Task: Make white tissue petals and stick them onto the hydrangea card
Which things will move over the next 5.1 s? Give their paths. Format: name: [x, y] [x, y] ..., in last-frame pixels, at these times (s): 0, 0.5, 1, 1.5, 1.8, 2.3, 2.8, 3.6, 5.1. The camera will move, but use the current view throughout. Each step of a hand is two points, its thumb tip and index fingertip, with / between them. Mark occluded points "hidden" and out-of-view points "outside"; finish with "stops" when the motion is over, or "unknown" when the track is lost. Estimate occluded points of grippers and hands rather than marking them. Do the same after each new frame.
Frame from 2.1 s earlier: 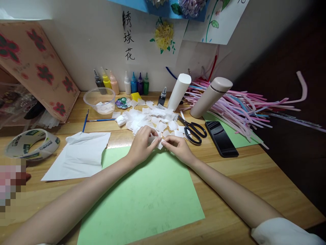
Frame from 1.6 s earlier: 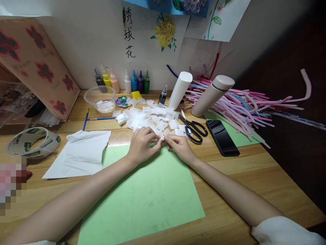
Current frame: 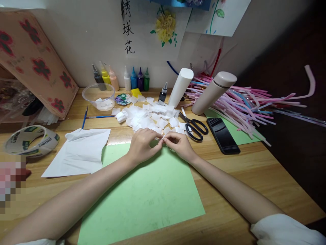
left hand: [162, 141]/[162, 139] [159, 140]/[158, 141] [146, 125]/[146, 126] [158, 135]/[158, 136] [161, 138]/[161, 137] [160, 138]/[158, 137] [159, 137]/[158, 139] [160, 139]/[162, 137] [159, 139]/[160, 141]
right hand: [163, 139]/[161, 143] [163, 141]/[162, 145] [165, 136]/[165, 140] [166, 139]/[162, 139] [164, 139]/[161, 142] [164, 137]/[167, 149] [162, 139]/[164, 148] [163, 138]/[162, 143] [163, 140]/[160, 145]

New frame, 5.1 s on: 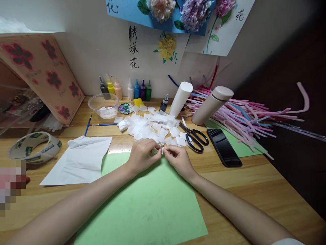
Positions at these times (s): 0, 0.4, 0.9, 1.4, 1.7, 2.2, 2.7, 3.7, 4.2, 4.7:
small white tissue square: [162, 150] [163, 148] [163, 149] [168, 142] [165, 144] [162, 146] [163, 141] hidden hidden hidden
left hand: [160, 149]/[160, 151] [160, 150]/[161, 149] [159, 147]/[158, 149] [150, 136]/[150, 138] [158, 145]/[157, 145] [155, 142]/[155, 143] [139, 130]/[140, 128] [140, 127]/[143, 125] [152, 137]/[151, 127] [163, 148]/[161, 149]
right hand: [163, 150]/[161, 155] [164, 150]/[161, 155] [165, 149]/[162, 153] [170, 142]/[166, 145] [166, 148]/[166, 140] [164, 151]/[165, 151] [165, 148]/[164, 140] [178, 139]/[176, 132] [184, 135]/[183, 136] [168, 144]/[166, 142]

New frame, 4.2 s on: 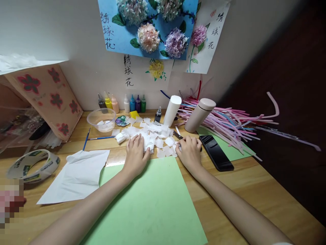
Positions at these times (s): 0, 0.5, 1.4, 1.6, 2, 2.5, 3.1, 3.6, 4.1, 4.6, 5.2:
left hand: [148, 148]/[147, 138] [159, 157]/[157, 159] [157, 155]/[154, 157] [158, 157]/[157, 155] [156, 158]/[156, 158] [156, 157]/[156, 158] [143, 145]/[145, 152] [159, 157]/[156, 158] [159, 156]/[157, 160] [157, 155]/[155, 150] [157, 159]/[156, 160]
right hand: [178, 144]/[178, 145] [163, 153]/[162, 151] [160, 158]/[160, 163] [161, 156]/[160, 160] [161, 156]/[162, 167] [160, 159]/[155, 160] [162, 154]/[163, 158] [161, 156]/[160, 160] [163, 155]/[163, 160] [161, 156]/[161, 163] [160, 157]/[163, 168]

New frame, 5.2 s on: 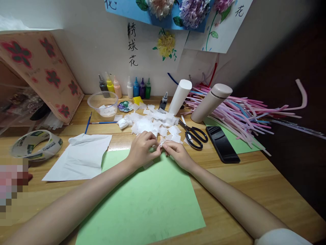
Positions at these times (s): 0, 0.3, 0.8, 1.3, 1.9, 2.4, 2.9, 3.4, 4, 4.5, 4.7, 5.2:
left hand: [160, 146]/[158, 147] [160, 146]/[159, 147] [161, 146]/[162, 145] [161, 146]/[163, 147] [161, 146]/[161, 149] [162, 146]/[161, 146] [158, 138]/[156, 140] [156, 137]/[154, 139] [160, 145]/[164, 144] [162, 147]/[166, 144] [162, 147]/[166, 144] [150, 131]/[152, 134]
right hand: [163, 145]/[165, 155] [162, 146]/[162, 153] [163, 144]/[166, 154] [163, 145]/[163, 154] [162, 146]/[161, 153] stops

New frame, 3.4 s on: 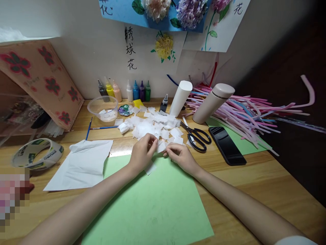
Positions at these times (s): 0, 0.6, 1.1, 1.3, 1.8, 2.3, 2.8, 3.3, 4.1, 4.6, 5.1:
small white tissue square: [161, 147] [164, 148] [166, 148] [166, 148] [160, 149] [161, 147] [166, 148] [164, 149] [163, 154] [163, 148] [163, 147]
left hand: [157, 142]/[156, 144] [162, 150]/[166, 148] [164, 152]/[168, 149] [164, 152]/[168, 149] [151, 136]/[153, 138] [158, 144]/[162, 140] [163, 151]/[167, 146] [164, 150]/[161, 147] [164, 148]/[161, 151] [159, 143]/[159, 143] [161, 147]/[161, 145]
right hand: [165, 150]/[164, 156] [165, 149]/[164, 155] [166, 150]/[164, 155] [166, 150]/[163, 155] [166, 150]/[164, 156] [167, 154]/[161, 153] [166, 153]/[166, 160] [167, 151]/[163, 156] [164, 152]/[171, 165] [166, 148]/[165, 153] [167, 148]/[166, 160]

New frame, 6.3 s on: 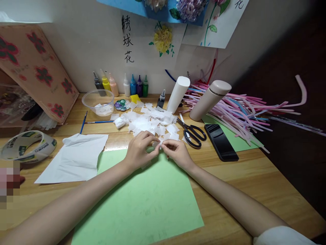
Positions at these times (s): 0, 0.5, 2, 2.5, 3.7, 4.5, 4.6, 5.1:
left hand: [159, 146]/[160, 143] [157, 146]/[157, 146] [157, 144]/[162, 137] [156, 139]/[157, 136] [157, 146]/[156, 147] [158, 141]/[159, 142] [158, 140]/[159, 140] [160, 146]/[158, 145]

